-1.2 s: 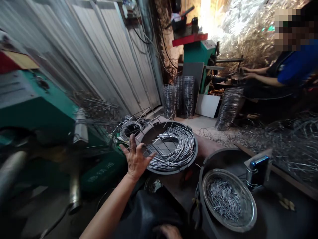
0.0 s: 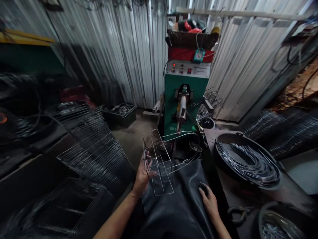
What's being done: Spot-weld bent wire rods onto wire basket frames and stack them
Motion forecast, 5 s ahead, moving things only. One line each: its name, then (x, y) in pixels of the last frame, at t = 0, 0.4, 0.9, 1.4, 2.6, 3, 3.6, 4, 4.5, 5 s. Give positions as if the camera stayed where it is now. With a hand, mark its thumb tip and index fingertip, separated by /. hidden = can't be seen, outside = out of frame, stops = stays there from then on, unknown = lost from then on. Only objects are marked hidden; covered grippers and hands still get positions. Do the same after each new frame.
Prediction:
wire basket frame with arched handle: (163, 159) (163, 155) (166, 156) (165, 157) (166, 161) (167, 159) (165, 161) (165, 161) (162, 164) (162, 174)
left hand: (155, 170)/(149, 155) (156, 162)/(151, 152) (167, 176)/(158, 164) (86, 156)/(112, 141) unknown
right hand: (200, 188)/(199, 184) (199, 183)/(200, 188) (192, 138)/(187, 144) (186, 138)/(182, 142) (168, 144)/(167, 145) (170, 145)/(169, 145) (161, 149)/(157, 148) (189, 167)/(189, 169) (189, 158)/(187, 157) (185, 151)/(184, 154)

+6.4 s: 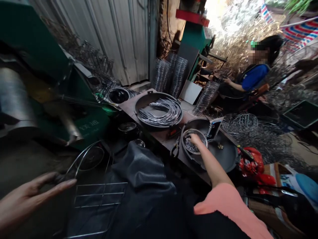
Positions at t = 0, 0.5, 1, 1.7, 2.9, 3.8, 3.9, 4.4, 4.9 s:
wire basket frame with arched handle: hidden (82, 207) (63, 223) (53, 234) (48, 202) (40, 187) (41, 187) (45, 185) (40, 182)
short wire rod: hidden hidden hidden (61, 197) (75, 152) (67, 142) (68, 143) (73, 137) hidden
right hand: (190, 139)/(189, 137) (187, 136)/(187, 137) (76, 185)/(88, 185) (62, 197)/(72, 200) (75, 152)/(82, 155) (70, 143)/(76, 146) (69, 142)/(76, 145) (80, 138)/(77, 135) (76, 137)/(71, 134)

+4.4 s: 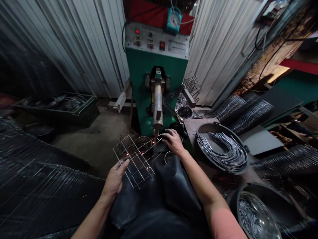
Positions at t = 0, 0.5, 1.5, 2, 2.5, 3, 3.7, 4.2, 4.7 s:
wire basket frame with arched handle: (137, 159) (135, 155) (151, 145) (153, 144) (123, 184) (125, 206) (145, 183) (151, 172) (149, 175)
left hand: (131, 160)/(130, 159) (127, 151)/(127, 152) (146, 143)/(145, 143) (147, 142)/(147, 142) (97, 193)/(96, 199) (113, 204)/(107, 218) (124, 188)/(134, 192) (93, 197)/(121, 185) (63, 210)/(104, 191)
right hand: (163, 140)/(162, 136) (159, 137)/(158, 132) (176, 170)/(174, 169) (177, 171)/(175, 171) (186, 182)/(184, 183) (169, 221)/(164, 209) (170, 205)/(166, 202) (168, 181)/(167, 178) (167, 182)/(166, 181)

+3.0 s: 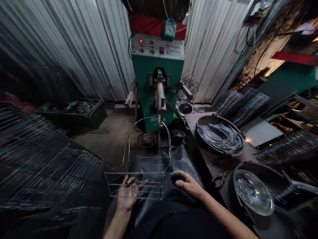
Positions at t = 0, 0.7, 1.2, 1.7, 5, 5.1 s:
wire basket frame with arched handle: (142, 174) (154, 161) (159, 153) (158, 154) hidden (154, 154)
left hand: (131, 176)/(129, 184) (138, 167)/(146, 168) (118, 165)/(137, 158) (105, 163)/(127, 157) unknown
right hand: (176, 180)/(172, 175) (176, 173)/(173, 173) (174, 157)/(172, 157) (173, 158)/(172, 159) (252, 186)/(252, 185) (252, 183)/(250, 182)

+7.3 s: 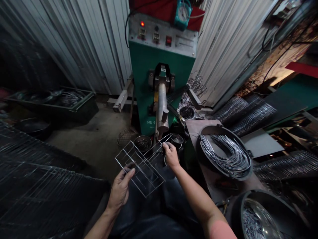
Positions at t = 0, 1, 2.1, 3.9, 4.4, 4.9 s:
right hand: (163, 143)/(164, 149) (165, 140)/(164, 139) (164, 140)/(166, 139) unknown

